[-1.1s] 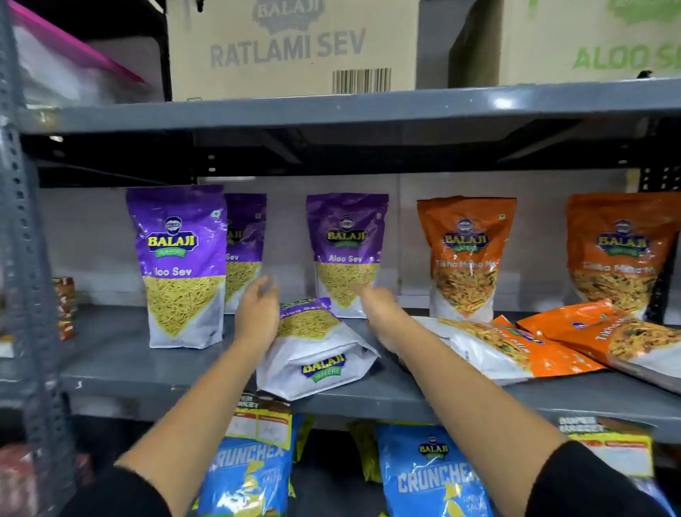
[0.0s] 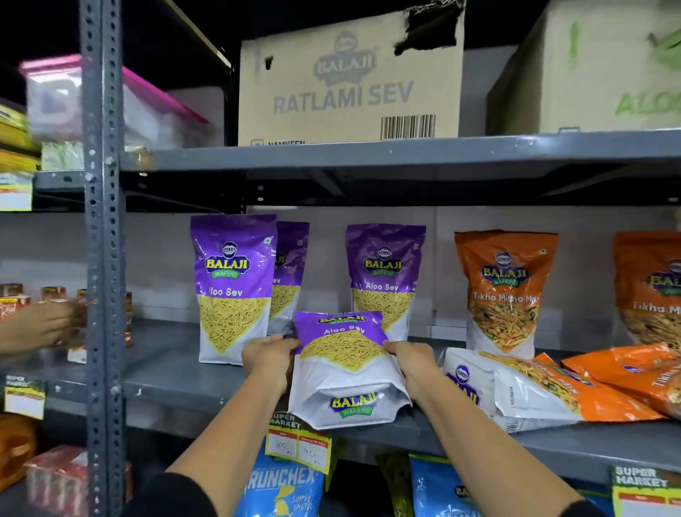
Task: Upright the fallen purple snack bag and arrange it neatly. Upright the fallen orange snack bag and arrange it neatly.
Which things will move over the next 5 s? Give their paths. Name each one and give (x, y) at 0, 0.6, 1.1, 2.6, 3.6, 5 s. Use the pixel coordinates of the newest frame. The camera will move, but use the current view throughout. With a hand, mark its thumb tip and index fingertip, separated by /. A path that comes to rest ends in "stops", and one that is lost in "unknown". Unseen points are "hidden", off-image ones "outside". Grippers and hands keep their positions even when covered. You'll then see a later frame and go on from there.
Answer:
purple Aloo Sev snack bag: (345, 365) (358, 286) (352, 298) stops
orange Tikha Mitha Mix bag: (543, 390) (543, 390) (543, 390) (524, 387) (490, 307) (491, 305)
left hand: (302, 340)/(287, 339) (307, 264)/(293, 272) (308, 284)/(302, 289) (476, 356)/(464, 356) (412, 306)/(424, 323) (594, 352)/(592, 339)
right hand: (376, 348)/(386, 354) (398, 294)/(396, 296) (391, 304)/(390, 302) (597, 400)/(585, 389) (595, 302)/(568, 307) (670, 336)/outside

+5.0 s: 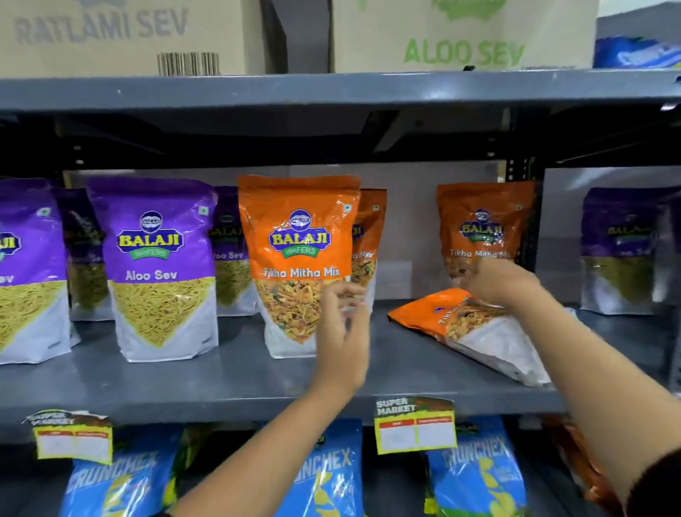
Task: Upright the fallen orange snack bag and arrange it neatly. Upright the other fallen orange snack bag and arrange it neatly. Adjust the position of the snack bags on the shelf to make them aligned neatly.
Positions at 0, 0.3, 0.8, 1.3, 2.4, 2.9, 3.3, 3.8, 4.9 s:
orange Tikha Mitha Mix bag: (300, 267) (300, 267) (300, 267) (300, 267) (300, 267) (300, 267) (294, 265) (338, 264) (344, 265)
orange Tikha Mitha Mix bag: (484, 333) (481, 332) (466, 298) (448, 265) (494, 266) (502, 266) stops
left hand: (364, 302)/(362, 290) (424, 306)/(422, 316) (426, 226)/(433, 240) (419, 191)/(431, 202) (464, 335)/(466, 325) (460, 318)/(457, 292) (252, 304)/(266, 301) (293, 297)/(317, 300) (105, 309)/(131, 320)
right hand: (452, 278)/(469, 280) (507, 292)/(525, 304) (509, 285)/(508, 295) (471, 345)/(473, 295) (533, 319)/(525, 300) (544, 304)/(554, 284) (382, 302)/(371, 298) (392, 286)/(368, 302) (219, 316)/(221, 314)

